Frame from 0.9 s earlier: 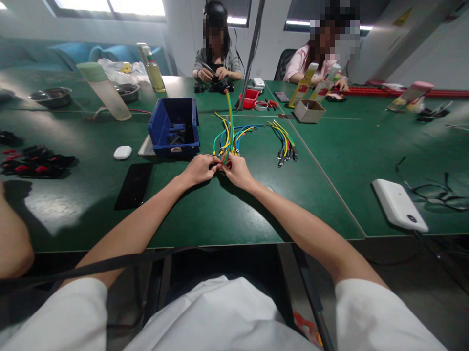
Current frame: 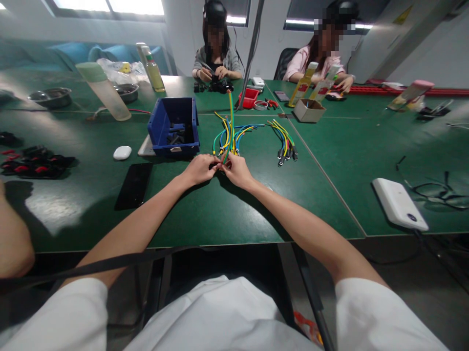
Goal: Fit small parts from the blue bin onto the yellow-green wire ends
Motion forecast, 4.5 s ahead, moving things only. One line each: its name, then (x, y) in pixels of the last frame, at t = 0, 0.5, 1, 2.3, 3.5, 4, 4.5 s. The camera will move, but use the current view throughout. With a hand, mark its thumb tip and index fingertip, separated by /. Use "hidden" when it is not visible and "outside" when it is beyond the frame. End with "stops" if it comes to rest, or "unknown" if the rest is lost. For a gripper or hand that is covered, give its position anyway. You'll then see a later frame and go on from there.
yellow-green wire with ring terminal: (232, 127) (232, 126) (233, 127) (234, 127) (250, 130) stops
right hand: (220, 165)/(220, 162) (220, 165)/(220, 162) (221, 165)/(220, 162) (221, 166)/(220, 162) (225, 157)/(228, 157) stops

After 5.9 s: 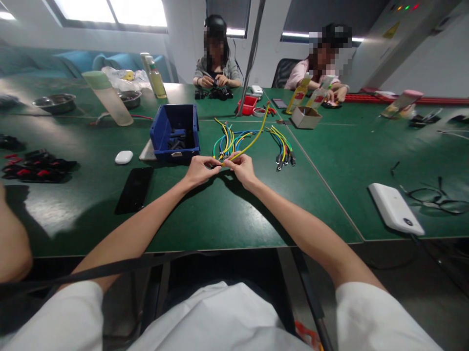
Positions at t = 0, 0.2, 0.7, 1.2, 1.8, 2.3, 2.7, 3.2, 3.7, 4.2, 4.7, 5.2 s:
yellow-green wire with ring terminal: (255, 139) (255, 141) (257, 141) (257, 144) (259, 145) (261, 145) (261, 146) (260, 145) (260, 145) (260, 145) stops

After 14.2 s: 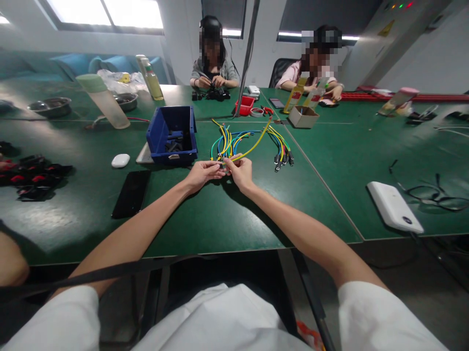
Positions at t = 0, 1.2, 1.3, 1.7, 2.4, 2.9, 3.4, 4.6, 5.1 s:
yellow-green wire with ring terminal: (249, 151) (249, 154) (249, 155) (250, 154) (249, 150) (248, 150) (249, 148) (241, 139) (243, 136)
left hand: (222, 167)/(223, 165) (222, 167)/(221, 163) (219, 165)/(221, 162) (216, 166)/(221, 163) (218, 167)/(220, 164) (219, 166)/(221, 164) (222, 171)/(225, 169) (228, 174)/(226, 176) (225, 171)/(225, 177)
right hand: (224, 159)/(226, 163) (225, 157)/(228, 161) (226, 156)/(229, 160) (227, 156)/(229, 160) (228, 153)/(232, 158) (230, 153)/(233, 158) (232, 152)/(234, 154) (225, 156)/(227, 150) (225, 156)/(230, 146)

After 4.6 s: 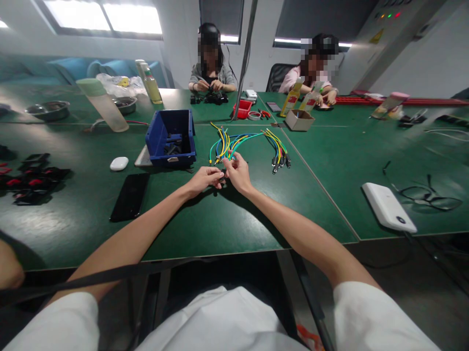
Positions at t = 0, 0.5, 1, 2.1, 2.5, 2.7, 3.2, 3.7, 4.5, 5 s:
yellow-green wire with ring terminal: (239, 142) (240, 140) (241, 133) (257, 137) (259, 141) (259, 141) stops
left hand: (226, 176)/(225, 179) (224, 174)/(224, 180) (215, 172)/(217, 162) (214, 174)/(216, 165) (215, 174)/(216, 165) (215, 174)/(216, 165) (214, 174)/(213, 165) (209, 171)/(209, 171) (205, 169)/(210, 166) (205, 166)/(208, 164)
right hand: (224, 159)/(226, 153) (224, 159)/(228, 149) (236, 157)/(239, 145) (264, 151)/(265, 146) (267, 154)/(267, 153) (267, 155)/(268, 155) (268, 158)/(269, 155) (267, 158)/(269, 155) (267, 156)/(269, 155) (261, 152)/(264, 152)

